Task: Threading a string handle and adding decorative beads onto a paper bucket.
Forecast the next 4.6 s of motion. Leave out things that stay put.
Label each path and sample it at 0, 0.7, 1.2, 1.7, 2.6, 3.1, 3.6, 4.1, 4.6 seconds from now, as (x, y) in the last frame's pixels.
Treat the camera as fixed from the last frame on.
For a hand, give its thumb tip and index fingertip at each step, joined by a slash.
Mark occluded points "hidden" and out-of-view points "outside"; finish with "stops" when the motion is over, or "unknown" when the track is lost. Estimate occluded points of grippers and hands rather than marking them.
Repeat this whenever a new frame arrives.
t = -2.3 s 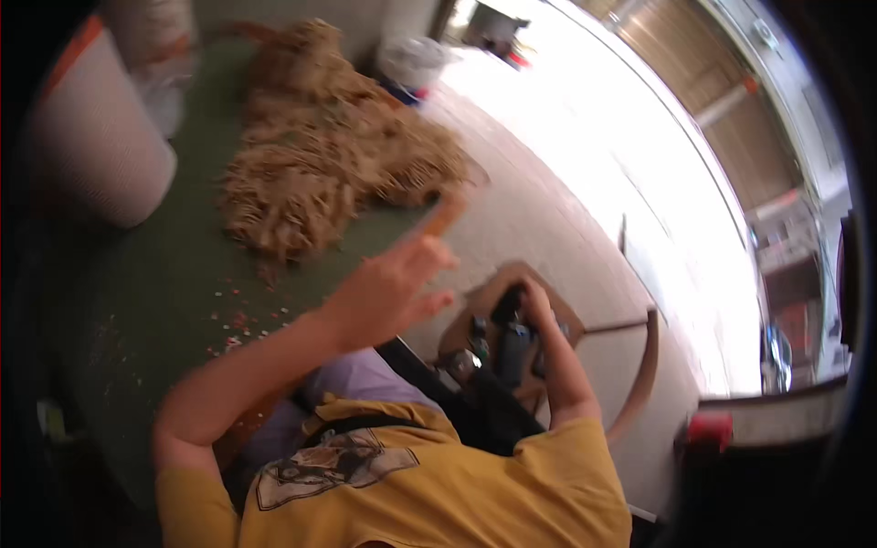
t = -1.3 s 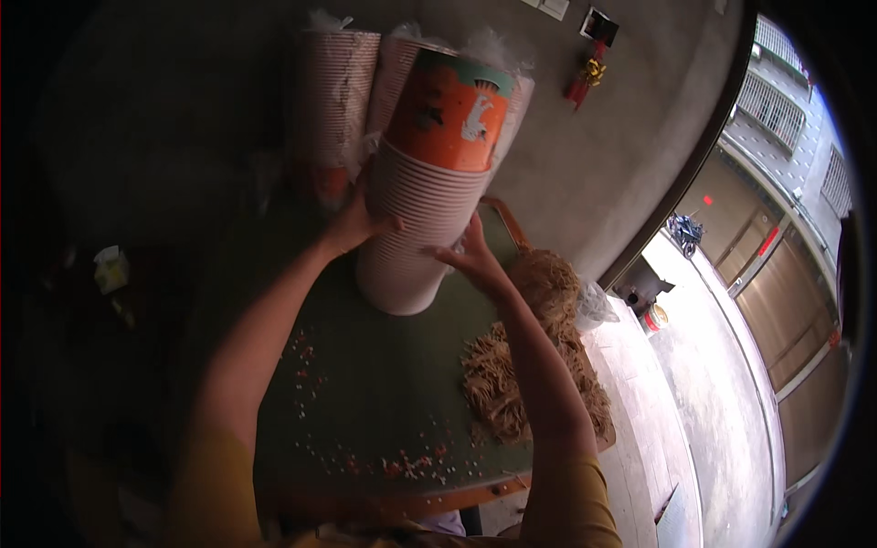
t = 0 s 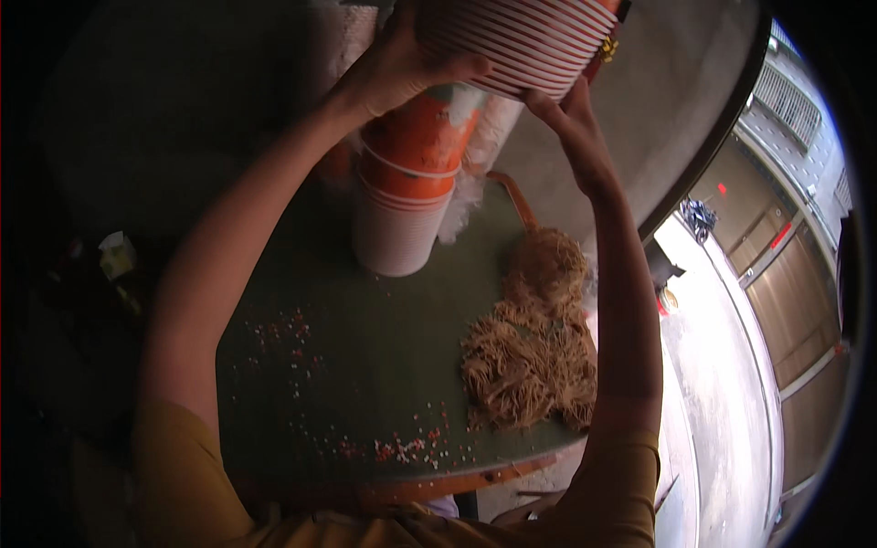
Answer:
stack of orange paper buckets: (514, 41) (476, 279) (481, 281) stops
orange paper bucket: hidden (481, 236) (481, 223) (600, 175) (358, 344) stops
piece of jute string: hidden hidden hidden hidden hidden (480, 387) (475, 446) (448, 443) (404, 405)
left hand: (503, 58)/outside (452, 331)/(423, 249) unknown
right hand: (533, 91)/(547, 57) (498, 317)/(532, 255) (497, 234)/(523, 209) (681, 243)/(675, 220) (502, 387)/(501, 382) (501, 378)/(499, 373) (398, 468)/(401, 460) (408, 444)/(412, 445) (400, 408)/(405, 414)

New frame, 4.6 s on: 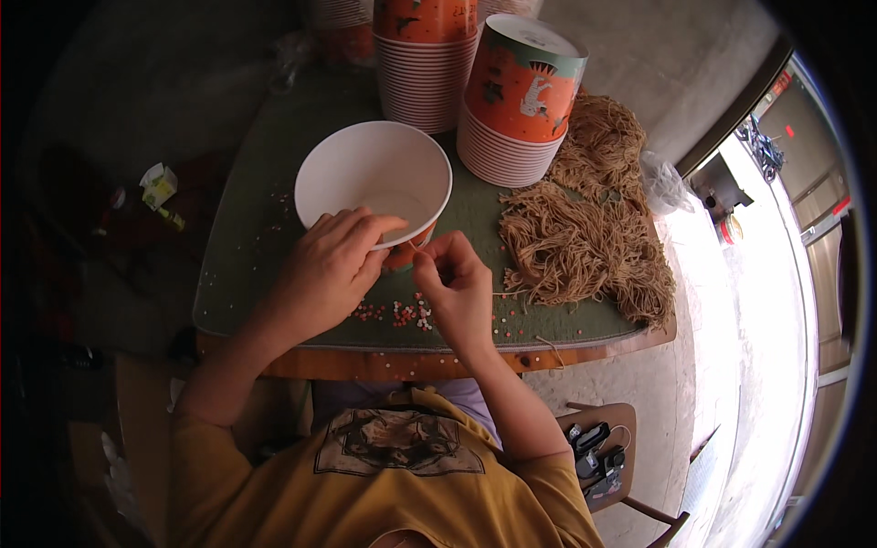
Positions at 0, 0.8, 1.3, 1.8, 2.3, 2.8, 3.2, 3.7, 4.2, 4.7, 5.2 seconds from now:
piece of jute string: (422, 252) (418, 250) (421, 214) (422, 213) (437, 206) (441, 221) (448, 218) (451, 208) (433, 217) (435, 221) (427, 224)
left hand: (380, 252)/(399, 223) (401, 238)/(408, 242) (404, 206)/(407, 198) (411, 220)/(414, 205) (429, 223)/(434, 227) (431, 214)/(427, 232) (433, 213)/(429, 225) (427, 212)/(437, 218) (419, 213)/(436, 191) (417, 228)/(439, 191) (409, 226)/(412, 214)
right hand: (418, 256)/(424, 263) (413, 248)/(416, 255) (420, 220)/(425, 213) (423, 217)/(421, 223) (437, 171)/(429, 189) (454, 223)/(466, 215) (454, 227)/(462, 224) (424, 249)/(426, 227) (432, 227)/(445, 214) (431, 229)/(441, 223) (429, 232)/(442, 226)

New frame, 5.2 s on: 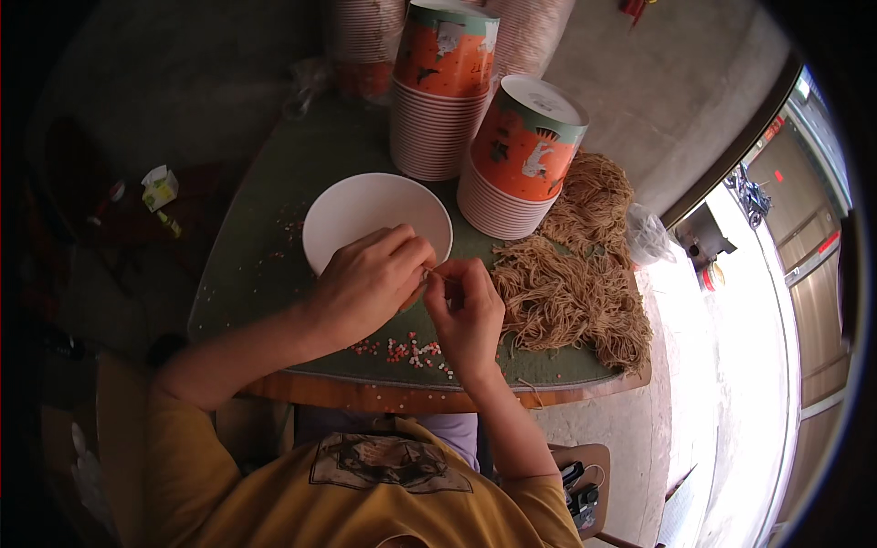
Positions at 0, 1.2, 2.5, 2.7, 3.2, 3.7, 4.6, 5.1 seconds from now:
orange paper bucket: (377, 236) (378, 236) (379, 236) (378, 235) (381, 213) (381, 217) (346, 231) (346, 231)
piece of jute string: (430, 273) (428, 270) (401, 321) (395, 327) (352, 314) (428, 231) (437, 222) (429, 228)
left hand: (415, 272)/(419, 263) (421, 269)/(430, 240) (396, 310)/(407, 308) (397, 302)/(407, 309) (364, 254)/(376, 263) (360, 225)/(338, 235) (406, 339)/(405, 337) (408, 341)/(410, 344)
right hand: (431, 279)/(443, 275) (434, 284)/(442, 269) (385, 354)/(384, 357) (385, 357)/(388, 360) (356, 351)/(359, 348) (541, 261)/(512, 289) (490, 242)/(480, 254) (466, 254)/(446, 263)

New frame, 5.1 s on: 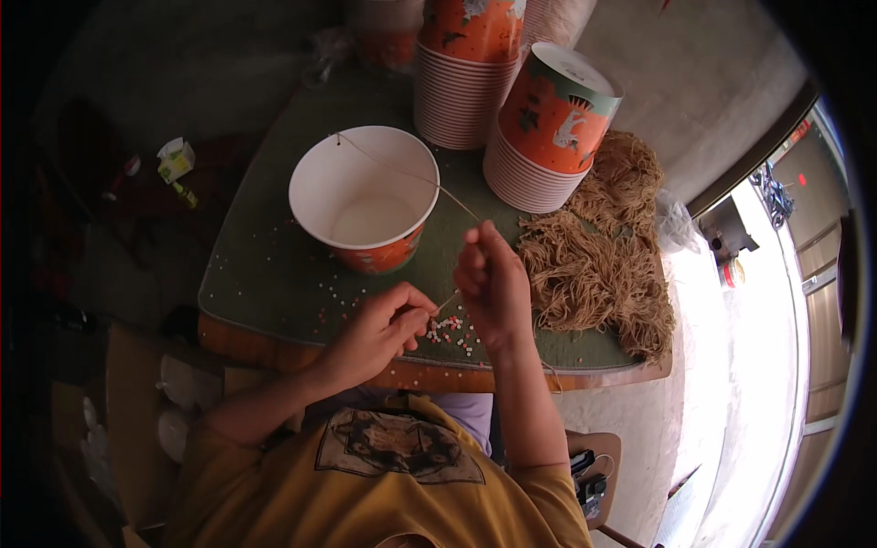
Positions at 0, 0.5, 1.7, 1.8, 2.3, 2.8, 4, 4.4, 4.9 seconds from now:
piece of jute string: (452, 196) (435, 197) (439, 175) (439, 173) (429, 170) (430, 171) (422, 188) (426, 190) (445, 199)
left hand: (427, 315)/(429, 317) (398, 292)/(397, 270) (389, 240)/(396, 228) (389, 241)/(396, 225) (394, 221)/(388, 225) (403, 223)/(417, 205) (417, 205)/(420, 212) (428, 224)/(434, 226) (438, 224)/(440, 232)
right hand: (490, 225)/(470, 234) (416, 310)/(411, 288) (411, 242)/(421, 243) (409, 241)/(420, 240) (409, 238)/(417, 237) (415, 218)/(414, 218) (444, 242)/(448, 232) (429, 208)/(434, 206) (454, 240)/(462, 226)

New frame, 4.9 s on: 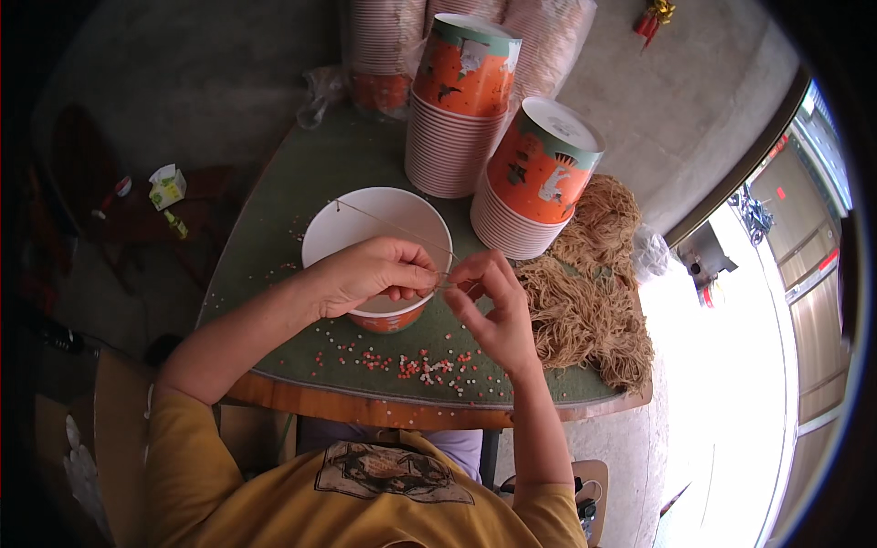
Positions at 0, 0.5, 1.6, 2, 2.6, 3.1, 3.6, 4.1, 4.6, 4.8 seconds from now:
piece of jute string: (441, 253) (443, 275) (388, 238) (387, 238) (375, 231) (378, 232) (384, 239) (385, 240) (415, 262) (424, 270)
left hand: (435, 277)/(435, 284) (442, 276)/(445, 280) (426, 298)/(449, 267) (423, 296)/(439, 274) (424, 293)/(425, 285) (433, 296)/(431, 280) (437, 298)/(445, 268) (425, 282)/(436, 265) (392, 327)/(394, 316) (408, 328)/(405, 313)
right hand: (449, 292)/(457, 279) (440, 306)/(446, 294) (441, 296)/(455, 290) (443, 296)/(455, 297) (437, 305)/(449, 302) (445, 296)/(455, 293) (447, 298)/(455, 293) (436, 326)/(446, 316) (426, 339)/(430, 328) (420, 346)/(418, 332)

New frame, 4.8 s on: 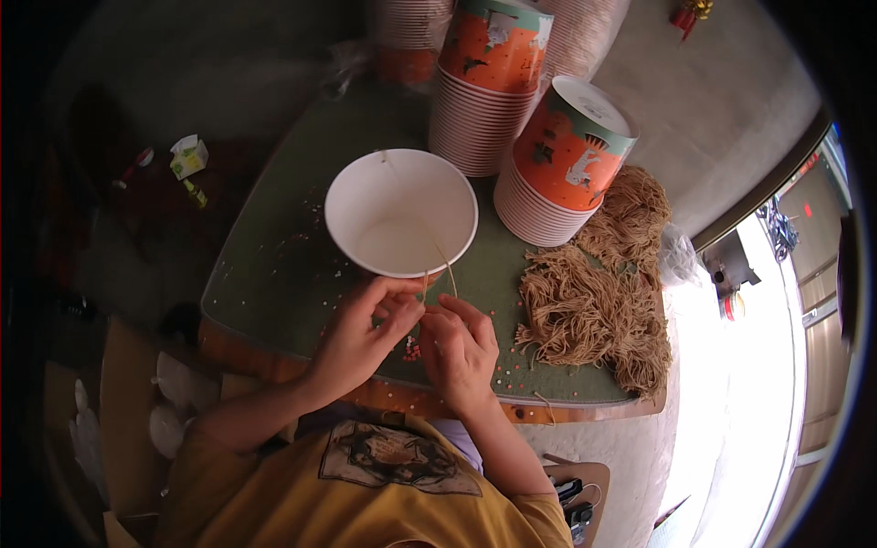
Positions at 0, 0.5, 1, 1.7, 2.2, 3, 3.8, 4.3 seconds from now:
orange paper bucket: (401, 216) (428, 213) (455, 212) (416, 207) (434, 197) (312, 165) (331, 157) (335, 158)
orange paper bucket: (574, 142) (574, 142) (574, 142) (574, 142) (574, 142) (574, 142) (585, 105) (718, 123)
piece of jute string: (438, 249) (445, 249) (446, 280) (433, 251) (473, 245) (389, 199) stops
left hand: (417, 309)/(415, 293) (407, 279)/(417, 277) (398, 273)/(408, 275) (396, 256)/(402, 254) (375, 234)/(383, 236) (350, 160)/(350, 114) (381, 146)/(385, 116) (531, 195)/(519, 127)
right hand: (429, 330)/(427, 314) (420, 323)/(416, 308) (423, 322)/(417, 310) (413, 330)/(404, 319) (412, 266)/(407, 243) (429, 178)/(434, 163) (634, 70)/(634, 68) (779, 220)/(777, 218)

